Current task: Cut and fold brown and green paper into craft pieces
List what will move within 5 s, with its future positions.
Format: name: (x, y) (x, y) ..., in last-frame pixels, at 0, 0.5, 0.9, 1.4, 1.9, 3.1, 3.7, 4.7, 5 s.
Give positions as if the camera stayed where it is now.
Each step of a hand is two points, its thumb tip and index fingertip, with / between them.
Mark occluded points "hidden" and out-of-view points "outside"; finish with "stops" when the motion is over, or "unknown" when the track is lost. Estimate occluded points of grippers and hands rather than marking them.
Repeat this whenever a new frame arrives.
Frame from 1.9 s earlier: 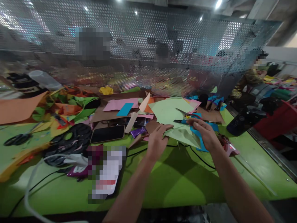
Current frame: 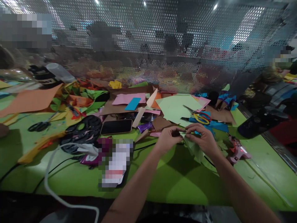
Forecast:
small light green folding paper: (192, 146) (192, 144) (192, 144) (192, 145) (191, 137) stops
left hand: (184, 139)/(186, 132) (184, 135)/(186, 132) (184, 133)/(186, 132) (185, 133)/(185, 133) (178, 126)/(178, 126) (179, 131)/(180, 133) (179, 131)/(179, 132) (182, 132)/(183, 135) (182, 133)/(183, 136)
right hand: (186, 134)/(187, 134) (188, 132)/(189, 134) (188, 132)/(189, 134) (187, 133)/(188, 135) (191, 130)/(191, 127) (191, 131)/(191, 130) (190, 131)/(192, 132) (192, 130)/(193, 131) (189, 132)/(190, 133)

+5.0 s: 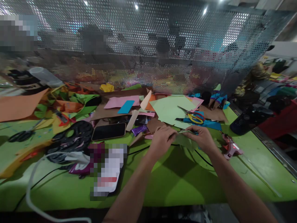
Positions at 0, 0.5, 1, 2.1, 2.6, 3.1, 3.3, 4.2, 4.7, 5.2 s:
small light green folding paper: (184, 139) (187, 136) (185, 140) (184, 133) (190, 138) (187, 141) (187, 142) (181, 133) (180, 134) (181, 138)
left hand: (177, 135)/(178, 137) (173, 129)/(170, 136) (177, 132)/(178, 133) (172, 128)/(169, 135) (178, 132)/(176, 139) (179, 131)/(179, 137) (179, 132)/(179, 137) (175, 129)/(176, 127) (174, 128)/(173, 126) (175, 130)/(174, 129)
right hand: (183, 133)/(185, 134) (189, 129)/(190, 131) (184, 133)/(186, 135) (195, 126)/(188, 121) (189, 133)/(187, 128) (187, 133)/(184, 132) (186, 133)/(183, 132) (187, 133)/(187, 126) (189, 128)/(189, 124) (194, 129)/(193, 127)

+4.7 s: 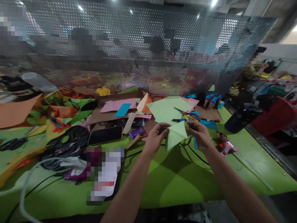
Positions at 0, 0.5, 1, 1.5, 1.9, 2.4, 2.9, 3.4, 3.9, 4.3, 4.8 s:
small light green folding paper: (176, 134) (177, 138) (177, 136) (180, 139) (181, 137) (183, 137) (182, 137) (182, 137) (181, 137) (181, 137) (179, 135)
left hand: (169, 129)/(169, 127) (171, 131)/(170, 130) (169, 130)/(169, 131) (172, 132)/(171, 133) (171, 133)/(173, 133) (173, 134)/(175, 134) (172, 134)/(173, 134) (173, 134)/(172, 134) (172, 134)/(172, 134) (171, 133)/(172, 133) (169, 131)/(170, 132)
right hand: (185, 128)/(185, 124) (189, 129)/(188, 127) (189, 126)/(190, 124) (191, 128)/(192, 125) (190, 123)/(184, 123) (185, 127)/(185, 128) (187, 124)/(189, 129) (189, 123)/(189, 127) (188, 123)/(187, 127) (188, 123)/(186, 126) (192, 121)/(184, 120)

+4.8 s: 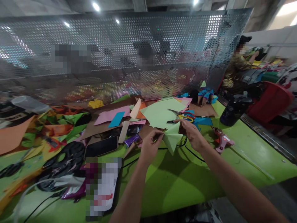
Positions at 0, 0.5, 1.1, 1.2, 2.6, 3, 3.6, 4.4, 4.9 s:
small light green folding paper: (172, 137) (169, 136) (170, 137) (171, 137) (170, 140) (171, 145) (165, 134) (174, 144) (167, 137)
left hand: (162, 135)/(163, 135) (160, 134)/(162, 131) (166, 136)/(165, 130) (168, 136)/(167, 134) (168, 139)/(168, 140) (169, 143)/(169, 146) (163, 133)/(164, 133) (171, 145)/(167, 149) (168, 136)/(168, 137)
right hand: (182, 122)/(176, 122) (179, 128)/(173, 119) (174, 131)/(176, 124) (174, 132)/(175, 126) (170, 138)/(170, 136) (169, 138)/(170, 138) (172, 135)/(176, 135) (173, 133)/(176, 134) (170, 136)/(175, 137)

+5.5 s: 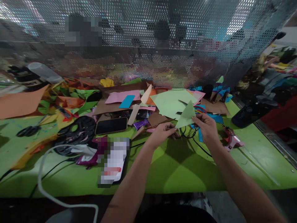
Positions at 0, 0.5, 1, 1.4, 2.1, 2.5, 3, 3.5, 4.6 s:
small light green folding paper: (186, 116) (186, 115) (174, 124) (175, 124) (181, 134) (182, 135) (177, 125) (176, 128) (176, 125)
left hand: (180, 129)/(178, 132) (176, 125)/(173, 131) (175, 123)/(173, 125) (175, 124)/(174, 126) (179, 133)/(173, 136) (179, 135)/(175, 137) (177, 124)/(176, 125) (176, 123)/(179, 125) (179, 124)/(176, 128)
right hand: (192, 117)/(194, 119) (192, 117)/(194, 120) (186, 122)/(184, 122) (184, 125)/(184, 126) (184, 125)/(184, 125) (187, 121)/(185, 122) (183, 125)/(185, 124) (185, 126)/(183, 123) (185, 124)/(184, 121)

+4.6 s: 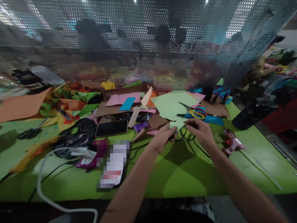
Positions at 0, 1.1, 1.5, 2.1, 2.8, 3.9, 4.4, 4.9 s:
small light green folding paper: (177, 127) (177, 126) (177, 128) (183, 122) (189, 126) (185, 128) (181, 123) (183, 123)
left hand: (180, 127)/(176, 130) (178, 128)/(178, 128) (177, 129)/(176, 131) (183, 131)/(181, 133) (180, 132)/(179, 136) (181, 131)/(179, 135) (178, 126)/(175, 131) (178, 127)/(174, 133)
right hand: (185, 126)/(184, 124) (183, 127)/(184, 128) (182, 130)/(182, 128) (184, 126)/(187, 126) (189, 123)/(191, 122) (188, 123)/(189, 124) (181, 129)/(184, 131) (181, 130)/(183, 131)

